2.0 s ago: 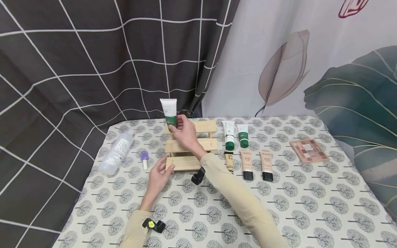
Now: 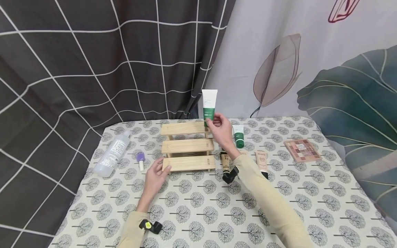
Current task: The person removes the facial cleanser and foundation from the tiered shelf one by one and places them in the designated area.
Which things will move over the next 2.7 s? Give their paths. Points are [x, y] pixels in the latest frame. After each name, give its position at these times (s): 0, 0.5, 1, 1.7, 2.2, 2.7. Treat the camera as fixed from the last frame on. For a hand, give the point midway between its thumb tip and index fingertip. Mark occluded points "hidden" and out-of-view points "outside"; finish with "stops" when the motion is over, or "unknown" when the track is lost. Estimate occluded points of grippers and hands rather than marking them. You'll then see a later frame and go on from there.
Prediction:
white and green facial cleanser tube: [209, 106] [222, 108] [238, 111] [254, 121] [256, 128] [256, 130]
right hand: [211, 118] [224, 119] [240, 121] [257, 131] [259, 136] [260, 139]

